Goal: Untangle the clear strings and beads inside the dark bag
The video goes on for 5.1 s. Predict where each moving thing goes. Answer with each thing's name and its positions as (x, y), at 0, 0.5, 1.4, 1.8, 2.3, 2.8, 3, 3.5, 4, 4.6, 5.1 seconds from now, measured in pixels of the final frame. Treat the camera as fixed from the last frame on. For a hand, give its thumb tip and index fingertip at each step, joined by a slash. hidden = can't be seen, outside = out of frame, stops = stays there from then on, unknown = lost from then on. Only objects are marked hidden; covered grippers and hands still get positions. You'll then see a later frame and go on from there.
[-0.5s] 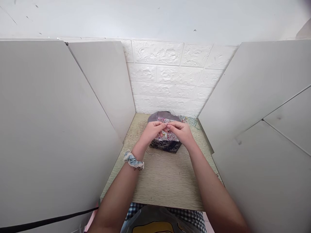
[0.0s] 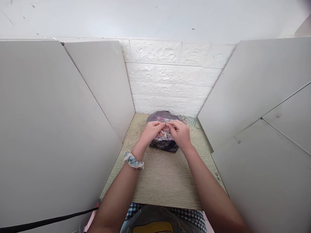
left hand: (166, 124)/(166, 130) (170, 124)/(167, 130) (164, 121)/(165, 125) (166, 122)/(166, 127) (167, 124)/(166, 128) (169, 124)/(168, 128) (171, 125)/(170, 130) (170, 123)/(169, 131) (169, 123)/(169, 130) (168, 123)/(168, 129) (169, 122)/(171, 125)
right hand: (168, 125)/(165, 126) (172, 121)/(169, 125) (173, 136)/(172, 136) (174, 135)/(171, 136) (172, 138)/(171, 139) (172, 123)/(170, 124) (171, 124)/(170, 123) (171, 125)/(170, 123) (170, 125)/(170, 124) (167, 125)/(166, 126) (169, 123)/(167, 124)

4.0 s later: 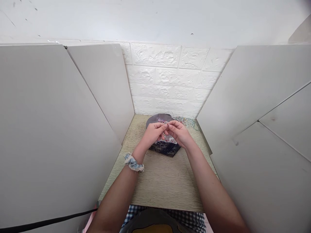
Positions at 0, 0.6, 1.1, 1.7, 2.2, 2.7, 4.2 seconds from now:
clear string with beads: (168, 126) (166, 126) (167, 124) (171, 126) (165, 125) (163, 127) (147, 136)
left hand: (169, 125)/(169, 132) (167, 125)/(167, 131) (168, 124)/(171, 126) (170, 129)/(168, 138) (165, 123)/(168, 128) (163, 124)/(164, 129) (138, 112)/(140, 114)
right hand: (170, 127)/(169, 125) (167, 127)/(165, 127) (169, 125)/(167, 126) (174, 121)/(173, 124) (169, 136)/(166, 137) (166, 138)/(165, 139) (159, 161)/(166, 165)

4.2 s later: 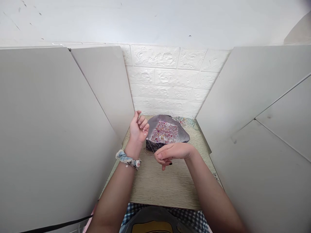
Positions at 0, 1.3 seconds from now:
right hand: (158, 159)/(166, 163) (154, 139)/(152, 145)

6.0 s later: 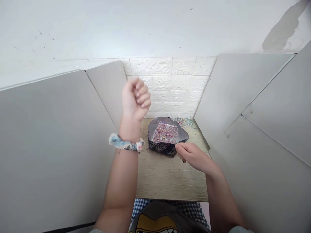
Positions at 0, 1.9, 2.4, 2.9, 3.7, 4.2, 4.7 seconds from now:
clear string with beads: (156, 120) (168, 143) (170, 140) (163, 135) (166, 132) stops
left hand: (141, 77)/(139, 89) (168, 141)/(167, 145) (170, 138)/(172, 143) (164, 135)/(163, 139) (166, 134)/(166, 139) stops

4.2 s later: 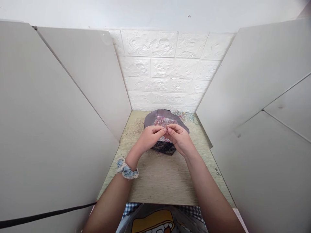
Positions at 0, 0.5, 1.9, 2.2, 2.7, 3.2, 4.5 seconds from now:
clear string with beads: (167, 129) (166, 130) (166, 131) (166, 131) (166, 130) (164, 130) (158, 123)
left hand: (167, 130)/(165, 138) (167, 131)/(163, 139) (166, 131)/(162, 139) (166, 131)/(161, 140) (166, 131)/(161, 139) (166, 129)/(162, 139) (158, 122)/(159, 128)
right hand: (169, 130)/(168, 128) (167, 131)/(167, 129) (167, 131)/(167, 129) (167, 131)/(167, 129) (167, 131)/(166, 130) (164, 132)/(164, 131) (161, 119)/(159, 122)

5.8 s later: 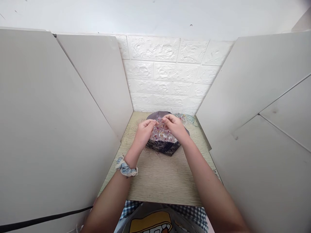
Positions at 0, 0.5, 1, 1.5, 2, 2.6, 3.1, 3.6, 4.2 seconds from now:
clear string with beads: (158, 122) (164, 126) (166, 127) (165, 127) (164, 126) (161, 124) (160, 125) (157, 125) (163, 126)
left hand: (156, 122)/(159, 125) (165, 127)/(167, 131) (166, 128)/(167, 132) (165, 128)/(168, 130) (165, 127)/(167, 129) (162, 124)/(164, 129) (160, 123)/(162, 127) (157, 125)/(158, 129) (163, 125)/(164, 127)
right hand: (163, 119)/(162, 121) (169, 125)/(167, 125) (169, 127)/(168, 125) (167, 128)/(166, 126) (167, 126)/(164, 127) (164, 122)/(161, 124) (163, 130)/(160, 132) (162, 129)/(162, 131) (170, 125)/(168, 125)

